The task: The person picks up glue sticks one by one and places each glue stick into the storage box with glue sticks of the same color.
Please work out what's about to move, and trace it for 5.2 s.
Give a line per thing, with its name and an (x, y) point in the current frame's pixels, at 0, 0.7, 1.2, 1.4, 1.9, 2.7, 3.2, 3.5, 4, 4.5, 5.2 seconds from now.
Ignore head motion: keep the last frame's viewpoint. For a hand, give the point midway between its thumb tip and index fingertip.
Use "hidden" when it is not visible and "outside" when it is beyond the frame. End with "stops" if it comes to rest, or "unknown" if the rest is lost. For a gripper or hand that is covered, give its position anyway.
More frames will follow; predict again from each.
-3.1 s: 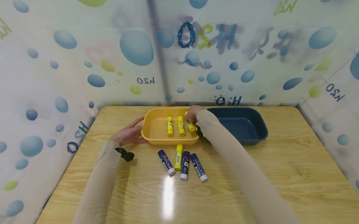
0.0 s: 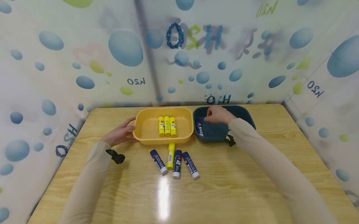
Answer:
left hand: (133, 122) (133, 123) (131, 126) (132, 128) (137, 132) (147, 145) (152, 151) (154, 153) (156, 161) (157, 161) (158, 163)
right hand: (204, 120) (220, 121) (235, 117) (241, 116) (249, 118) (249, 121) stops

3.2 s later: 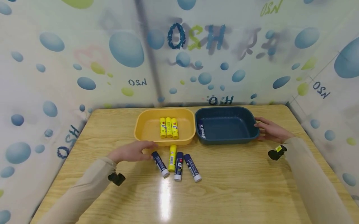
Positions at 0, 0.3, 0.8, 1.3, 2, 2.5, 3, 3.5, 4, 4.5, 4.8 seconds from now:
dark blue glue stick: (160, 164) (160, 164) (161, 165) (161, 166) (162, 165) (170, 161) (186, 149) (206, 130) (215, 125) (214, 132) (213, 135)
left hand: (153, 153) (155, 155) (157, 163) (158, 163) (159, 165) (164, 159) (182, 150) (201, 128) (210, 123) (214, 128) (212, 130)

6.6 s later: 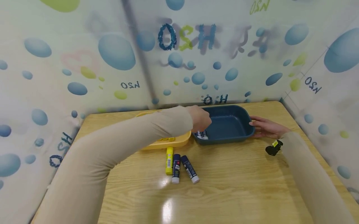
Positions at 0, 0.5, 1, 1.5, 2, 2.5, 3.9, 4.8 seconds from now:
dark blue glue stick: (190, 169) (190, 169) (190, 169) (190, 169) (190, 175) (191, 175) (192, 177) (207, 155)
left hand: (193, 130) (191, 144) (187, 161) (187, 169) (190, 170) (190, 171) (190, 172) (205, 152)

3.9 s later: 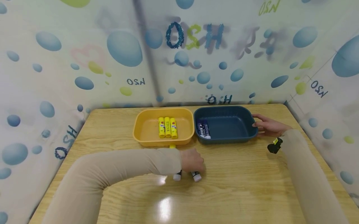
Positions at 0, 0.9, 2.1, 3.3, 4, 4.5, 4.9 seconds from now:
dark blue glue stick: (195, 175) (212, 154) (218, 133) (215, 135) (214, 136) (214, 132) (215, 130)
left hand: (192, 170) (208, 151) (214, 131) (214, 132) (215, 132) (211, 138) (202, 147)

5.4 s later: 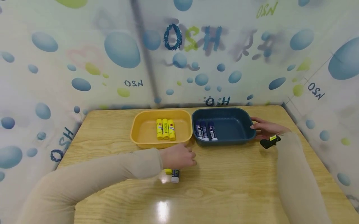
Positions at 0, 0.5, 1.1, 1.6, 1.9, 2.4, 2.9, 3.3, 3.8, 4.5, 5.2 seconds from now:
dark blue glue stick with red mark: (176, 175) (176, 175) (181, 175) (185, 176) (185, 176) (188, 175) (198, 166) (206, 153) (211, 136) (216, 132) (221, 136)
left hand: (186, 164) (179, 168) (179, 169) (181, 169) (181, 170) (184, 169) (193, 161) (202, 147) (207, 129) (214, 125) (220, 130)

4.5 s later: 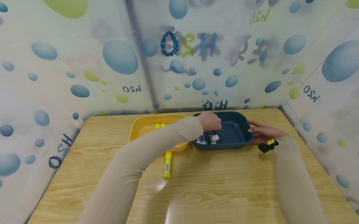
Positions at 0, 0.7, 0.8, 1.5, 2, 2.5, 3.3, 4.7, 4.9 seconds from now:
left hand: (211, 128) (218, 133) (217, 134) (217, 134) (215, 134) (204, 131) (184, 134) (164, 166) (164, 168)

